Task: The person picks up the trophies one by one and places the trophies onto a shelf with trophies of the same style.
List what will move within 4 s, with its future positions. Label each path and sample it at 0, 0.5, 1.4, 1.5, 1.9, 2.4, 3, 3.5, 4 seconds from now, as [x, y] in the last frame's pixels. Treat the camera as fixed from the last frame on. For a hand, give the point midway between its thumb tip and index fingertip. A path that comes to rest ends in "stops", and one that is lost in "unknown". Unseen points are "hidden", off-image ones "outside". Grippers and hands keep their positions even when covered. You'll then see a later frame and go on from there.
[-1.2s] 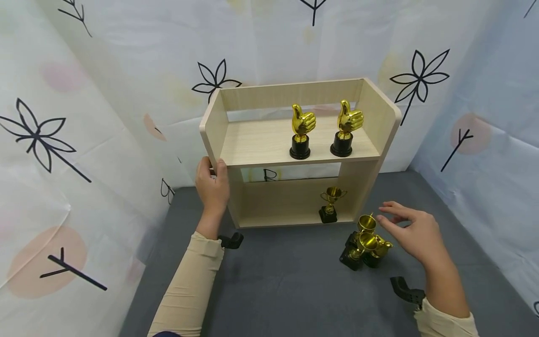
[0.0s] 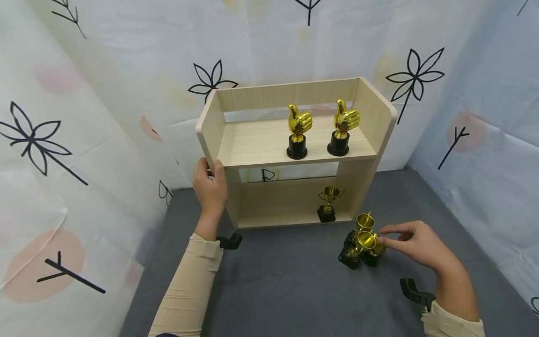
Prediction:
gold thumbs-up trophy with round black base: [376, 251] [376, 250] [377, 249] [377, 249] [377, 249] [377, 249] [379, 249] [384, 244] [389, 235]
right hand: [380, 240] [379, 243] [374, 242] [374, 242] [375, 244] [374, 245] [376, 247] [382, 242] [387, 231]

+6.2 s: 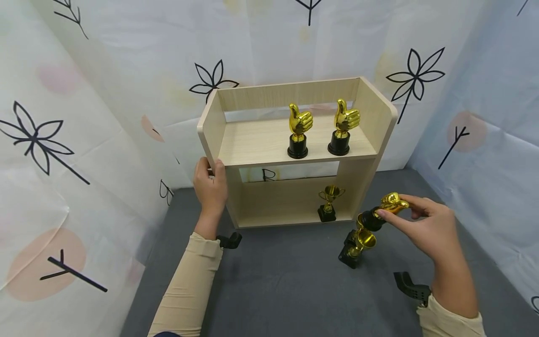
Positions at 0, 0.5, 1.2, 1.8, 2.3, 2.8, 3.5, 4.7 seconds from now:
gold thumbs-up trophy with round black base: [384, 210] [378, 205] [367, 199] [355, 193] [347, 195] [334, 195] [318, 189] [292, 165]
right hand: [388, 206] [382, 200] [370, 195] [356, 188] [347, 191] [337, 192] [320, 184] [291, 161]

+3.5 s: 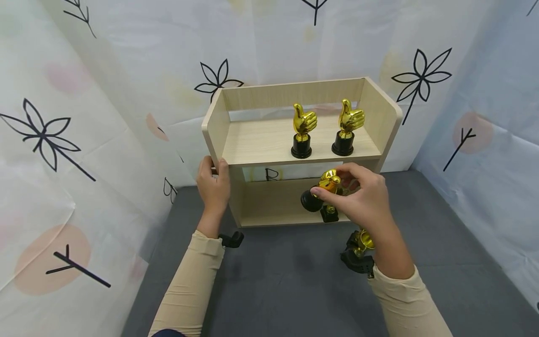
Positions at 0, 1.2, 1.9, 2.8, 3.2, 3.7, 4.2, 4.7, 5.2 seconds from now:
gold thumbs-up trophy with round black base: [322, 189] [296, 164] [279, 153] [269, 147] [266, 145] [265, 142] [263, 140] stops
right hand: [324, 184] [295, 160] [276, 149] [262, 143] [258, 140] [255, 136] [254, 133] [252, 132] [253, 125]

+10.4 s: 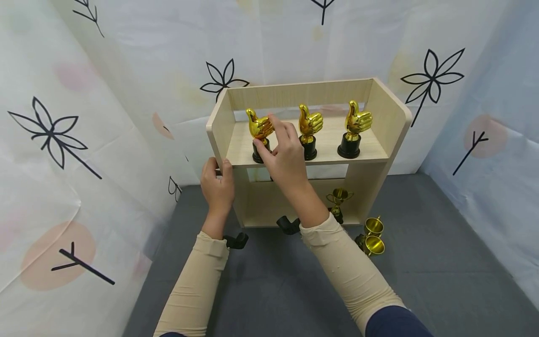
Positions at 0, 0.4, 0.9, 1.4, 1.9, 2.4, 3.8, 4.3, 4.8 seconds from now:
right hand: [259, 127] [261, 130] [264, 136] [266, 148] [268, 160] [283, 173] [361, 202] [378, 212] [376, 222]

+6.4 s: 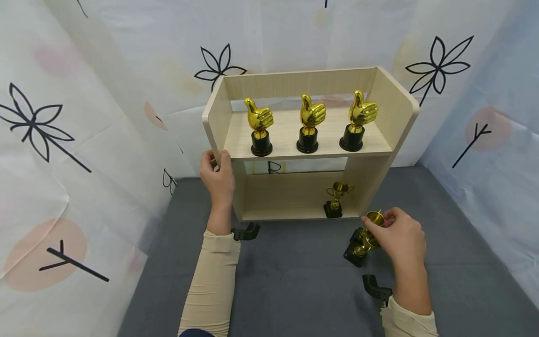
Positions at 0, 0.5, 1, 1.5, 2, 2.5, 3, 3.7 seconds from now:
gold cup trophy with square black base: [370, 226] [371, 224] [372, 222] [370, 221] [369, 222] [363, 223] [357, 223] [348, 224]
right hand: [375, 220] [377, 219] [379, 215] [375, 212] [372, 212] [365, 212] [358, 213] [349, 214]

